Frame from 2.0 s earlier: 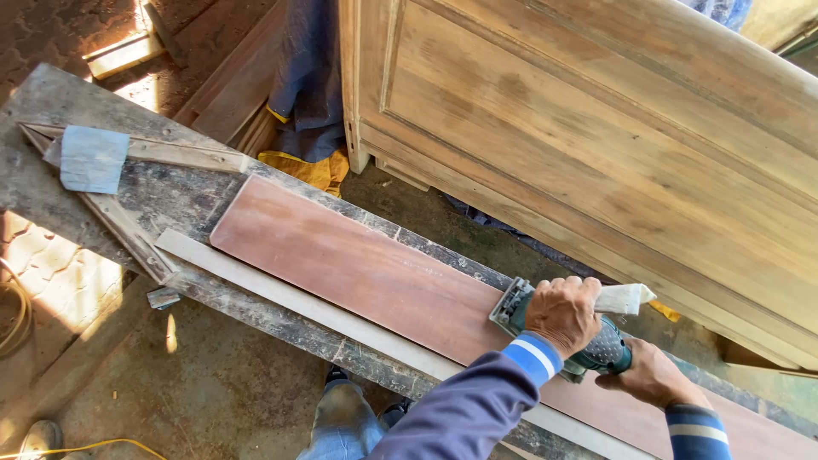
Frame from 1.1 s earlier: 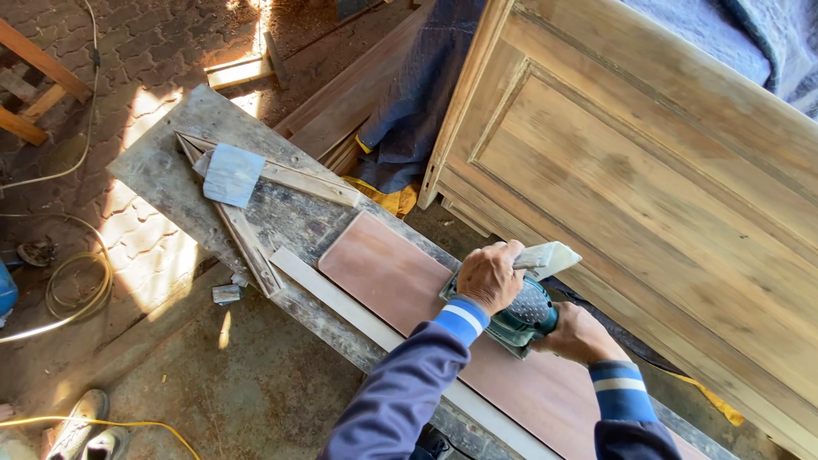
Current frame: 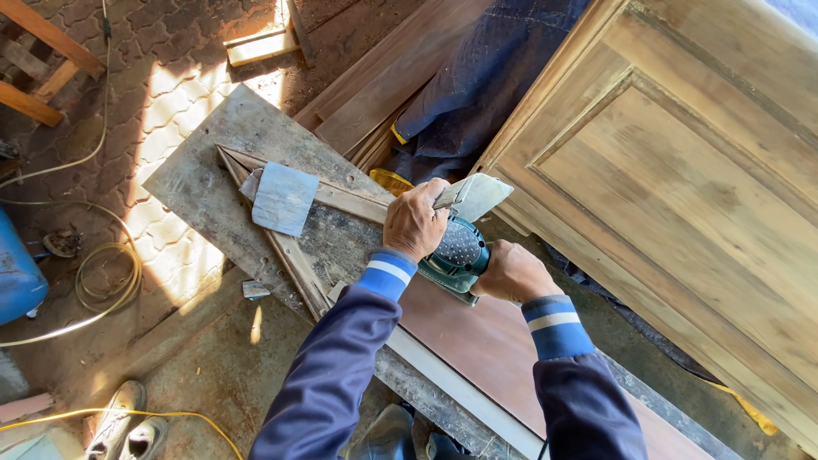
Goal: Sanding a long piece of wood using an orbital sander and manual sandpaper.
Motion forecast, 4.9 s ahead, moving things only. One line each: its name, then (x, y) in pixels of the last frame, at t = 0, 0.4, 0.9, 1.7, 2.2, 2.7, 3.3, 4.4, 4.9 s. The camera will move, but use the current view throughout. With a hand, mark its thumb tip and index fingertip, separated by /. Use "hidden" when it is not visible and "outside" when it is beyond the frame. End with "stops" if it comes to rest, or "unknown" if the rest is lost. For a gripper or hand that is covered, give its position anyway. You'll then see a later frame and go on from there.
teal orbital sander: (455, 252) (490, 281) (584, 356) (432, 290) (522, 387) outside outside outside outside
folded gray sandpaper: (476, 194) (513, 221) (623, 303) (447, 232) (539, 329) outside outside outside (727, 431)
left hand: (447, 204)/(446, 189) (486, 227)/(483, 216) (592, 308)/(586, 294) (428, 229)/(419, 229) (525, 324)/(515, 318) outside outside outside (681, 428)/(689, 413)
right hand: (476, 291)/(483, 270) (504, 320)/(512, 298) (590, 396)/(602, 380) (463, 329)/(469, 315) (551, 427)/(552, 415) outside outside outside outside

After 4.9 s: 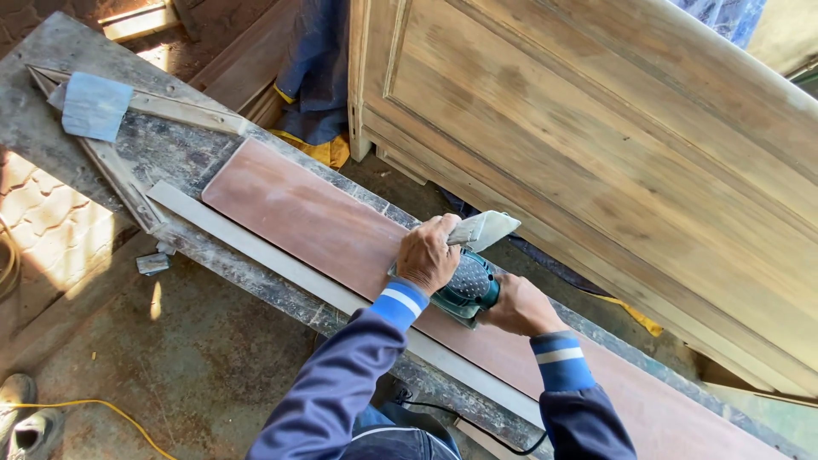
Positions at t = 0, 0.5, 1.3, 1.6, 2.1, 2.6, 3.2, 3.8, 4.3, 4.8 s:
teal orbital sander: (464, 281) (581, 338) (532, 296) (481, 269) (389, 221) (307, 165) (263, 160) (395, 257) (533, 342) (525, 346)
folded gray sandpaper: (484, 230) (614, 288) (554, 240) (496, 211) (395, 162) (313, 104) (268, 98) (403, 197) (559, 294) (551, 299)
left hand: (454, 236)/(456, 221) (586, 290)/(578, 287) (529, 250)/(522, 239) (474, 227)/(464, 213) (377, 176)/(365, 166) (295, 117)/(284, 105) (245, 109)/(236, 98) (382, 212)/(372, 198) (533, 300)/(525, 292) (524, 307)/(519, 294)
right hand: (480, 318)/(489, 300) (590, 375)/(595, 356) (544, 329)/(551, 311) (498, 304)/(504, 285) (412, 258)/(422, 239) (325, 198)/(339, 179) (284, 193)/(302, 181) (411, 289)/(424, 272) (548, 380)/(558, 366) (533, 383)/(537, 353)

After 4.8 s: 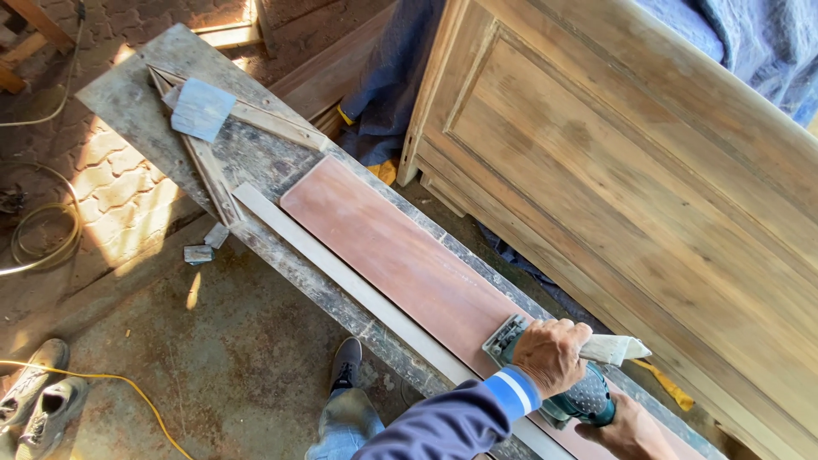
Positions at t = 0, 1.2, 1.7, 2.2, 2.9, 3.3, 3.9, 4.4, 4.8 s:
teal orbital sander: (575, 390) (388, 192) (371, 166) (491, 265) (503, 279) (405, 196) (334, 149) (450, 240) (572, 343)
folded gray sandpaper: (613, 348) (406, 137) (389, 108) (513, 208) (525, 222) (425, 140) (348, 102) (470, 194) (605, 295)
left hand: (583, 352)/(580, 338) (383, 146)/(376, 136) (365, 114)/(360, 107) (492, 218)/(484, 206) (499, 231)/(495, 224) (401, 149)/(398, 140) (327, 92)/(325, 92) (438, 194)/(448, 182) (575, 295)/(582, 283)
right hand: (576, 429)/(580, 399) (398, 225)/(411, 212) (381, 197)/(395, 186) (499, 304)/(511, 293) (510, 318)/(520, 305) (417, 230)/(430, 219) (358, 179)/(366, 176) (466, 272)/(466, 262) (575, 378)/(581, 363)

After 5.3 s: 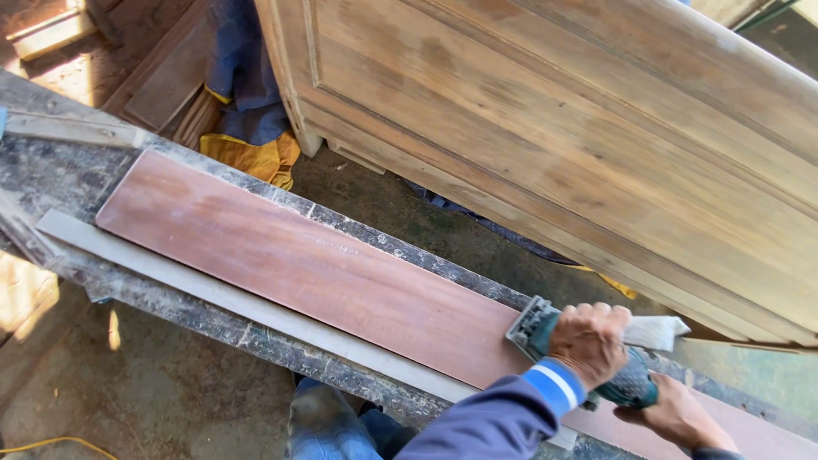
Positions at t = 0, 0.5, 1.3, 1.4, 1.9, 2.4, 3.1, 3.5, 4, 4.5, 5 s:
teal orbital sander: (613, 373) (610, 375) (397, 292) (367, 277) (206, 215) (162, 217) (462, 347) (433, 336) (267, 267) (156, 224) (287, 305)
folded gray sandpaper: (653, 332) (644, 333) (406, 233) (375, 216) (212, 152) (164, 159) (476, 294) (438, 284) (267, 204) (153, 155) (287, 243)
left hand: (620, 329)/(617, 324) (613, 338)/(606, 331) (379, 242)/(373, 236) (348, 225)/(340, 220) (177, 164)/(183, 148) (129, 154)/(139, 152) (447, 298)/(444, 290) (412, 295)/(409, 278) (242, 214)/(237, 204) (127, 171)/(119, 154) (265, 258)/(257, 246)
right hand: (618, 413)/(630, 396) (618, 406)/(625, 375) (419, 322)/(430, 299) (394, 311)/(405, 295) (228, 246)/(245, 230) (195, 244)/(214, 237) (483, 382)/(501, 364) (456, 371)/(474, 351) (289, 300)/(308, 281) (180, 259)/(200, 236) (311, 342)/(332, 325)

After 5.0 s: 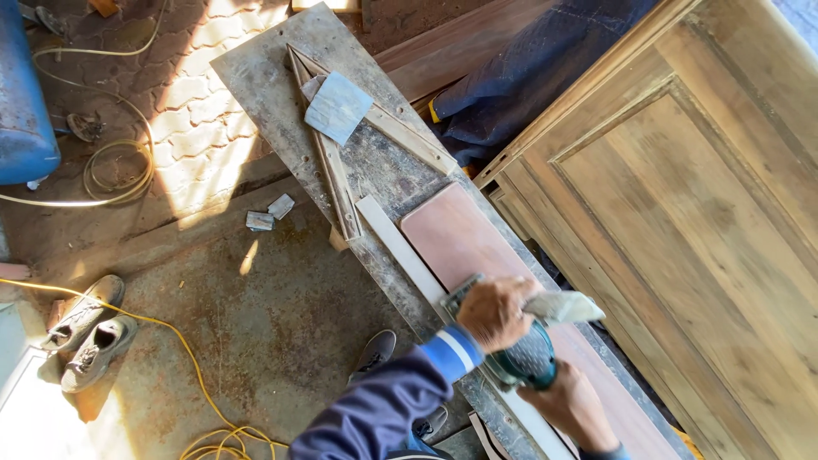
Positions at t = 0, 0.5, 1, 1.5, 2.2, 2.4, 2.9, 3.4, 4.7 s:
teal orbital sander: (519, 351) (571, 415) (517, 344) (448, 240) (494, 295) (546, 351) (616, 420) (536, 330) (514, 333)
folded gray sandpaper: (562, 307) (624, 382) (561, 298) (481, 190) (535, 244) (593, 305) (675, 388) (583, 284) (558, 288)
left hand: (527, 306)/(527, 293) (587, 380)/(593, 362) (530, 297)/(529, 285) (451, 186)/(452, 181) (505, 245)/(505, 233) (562, 304)/(562, 291) (639, 385)/(637, 371) (550, 283)/(549, 272) (527, 287)/(527, 276)
right hand: (523, 392)/(537, 383) (569, 453)/(578, 434) (518, 383)/(530, 373) (451, 275)/(465, 261) (496, 331)/(511, 318) (547, 390)/(561, 380) (608, 454)/(621, 417) (536, 368)/(545, 347) (514, 374)/(525, 363)

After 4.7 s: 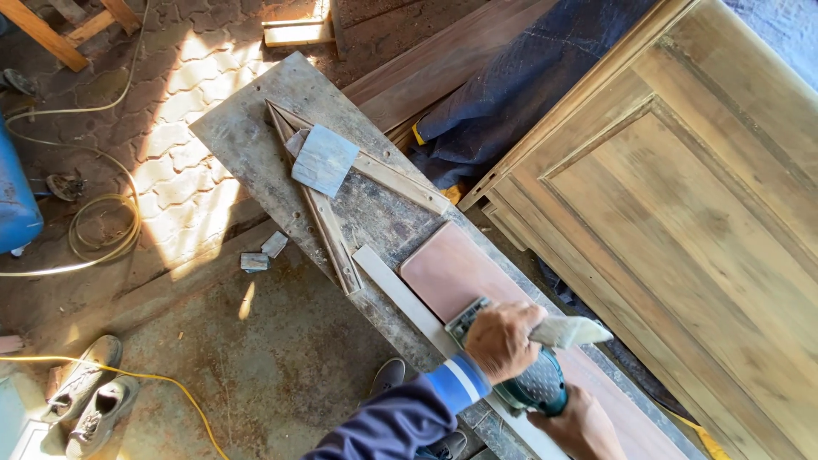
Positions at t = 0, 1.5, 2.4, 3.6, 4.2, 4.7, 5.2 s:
teal orbital sander: (529, 377) (568, 389) outside outside outside outside outside
folded gray sandpaper: (570, 331) (605, 340) (628, 446) outside (586, 415) (580, 410) (575, 402)
left hand: (537, 330)/(536, 319) (579, 334)/(585, 326) (612, 458)/(612, 439) outside (571, 429)/(596, 411) (568, 430)/(590, 406) (558, 420)/(587, 401)
right hand: (533, 418)/(543, 403) (577, 428)/(576, 407) outside outside outside outside outside

